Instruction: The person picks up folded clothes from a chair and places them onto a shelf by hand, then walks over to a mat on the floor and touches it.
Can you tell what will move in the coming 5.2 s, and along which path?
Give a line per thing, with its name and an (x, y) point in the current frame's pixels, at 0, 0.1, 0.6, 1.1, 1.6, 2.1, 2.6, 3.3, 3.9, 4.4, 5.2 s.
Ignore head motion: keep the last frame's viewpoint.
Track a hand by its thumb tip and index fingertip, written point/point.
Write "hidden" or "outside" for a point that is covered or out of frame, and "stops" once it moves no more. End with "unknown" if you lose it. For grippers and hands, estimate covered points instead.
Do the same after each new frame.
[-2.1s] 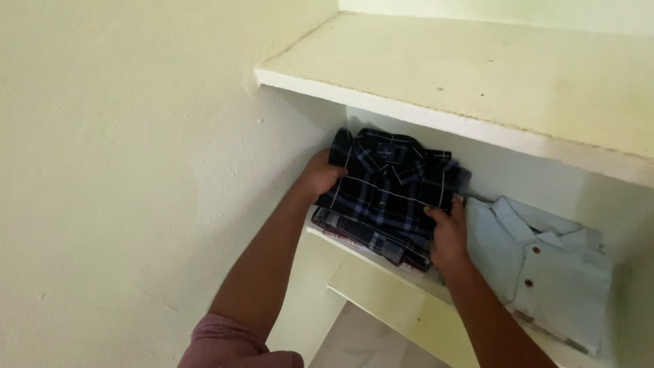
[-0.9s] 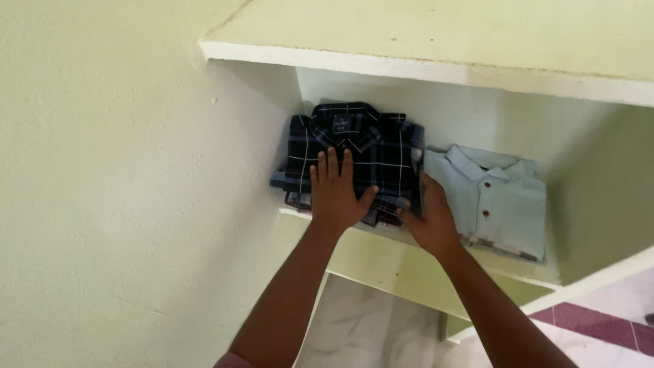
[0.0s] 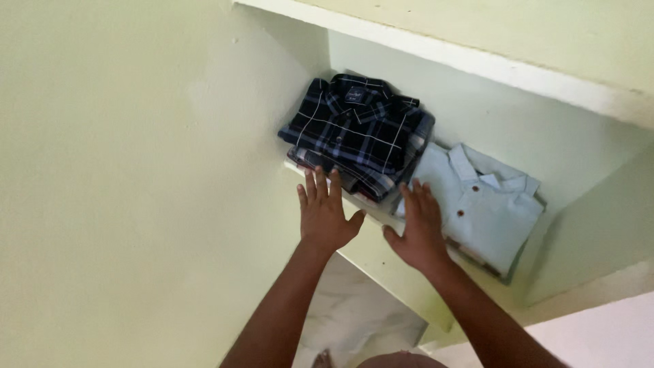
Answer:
left hand: (361, 213)/(330, 171) (362, 217)/(327, 176) (350, 230)/(310, 199) (327, 241)/(278, 221) (319, 228)/(266, 221) (319, 255)/(259, 271) (364, 309)/(302, 354) outside outside outside outside
right hand: (386, 228)/(405, 183) (382, 230)/(396, 184) (396, 210)/(388, 181) (360, 199)/(347, 191) (325, 195)/(317, 181) (318, 232)/(295, 214) (359, 283)/(324, 272) (397, 343)/(359, 342) (384, 348)/(350, 351) outside outside

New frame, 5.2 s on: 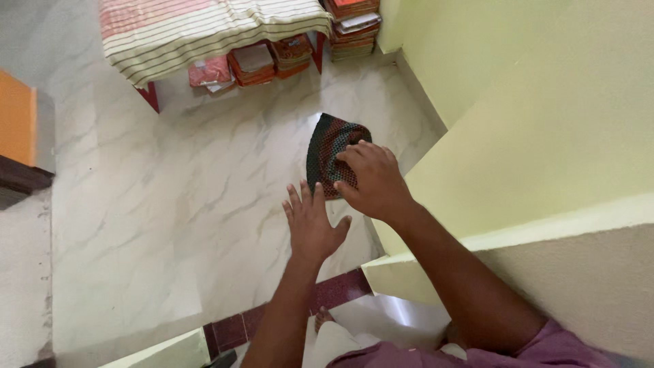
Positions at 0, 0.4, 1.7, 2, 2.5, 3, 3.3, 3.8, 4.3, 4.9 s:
left hand: (348, 220)/(316, 184) (348, 219)/(316, 184) (351, 220)/(318, 187) (350, 223)/(317, 190) (346, 225)/(313, 192) (350, 221)/(317, 189) (348, 218)/(316, 189) (347, 218)/(316, 189) (338, 229)/(308, 202) (338, 222)/(309, 195)
right hand: (338, 184)/(341, 155) (338, 181)/(340, 153) (339, 184)/(340, 156) (345, 183)/(345, 156) (347, 183)/(349, 155) (345, 189)/(347, 162) (343, 191)/(344, 163) (334, 193)/(335, 164) (337, 199)/(338, 169) (326, 204)/(327, 173)

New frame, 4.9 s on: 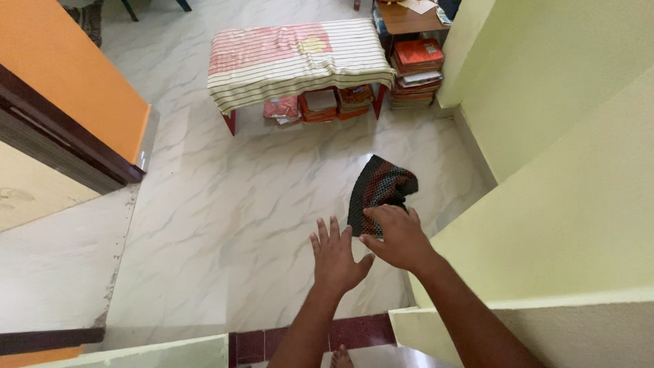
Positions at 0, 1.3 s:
left hand: (371, 258)/(347, 227) (344, 212)/(321, 175)
right hand: (364, 239)/(368, 211) (369, 215)/(374, 192)

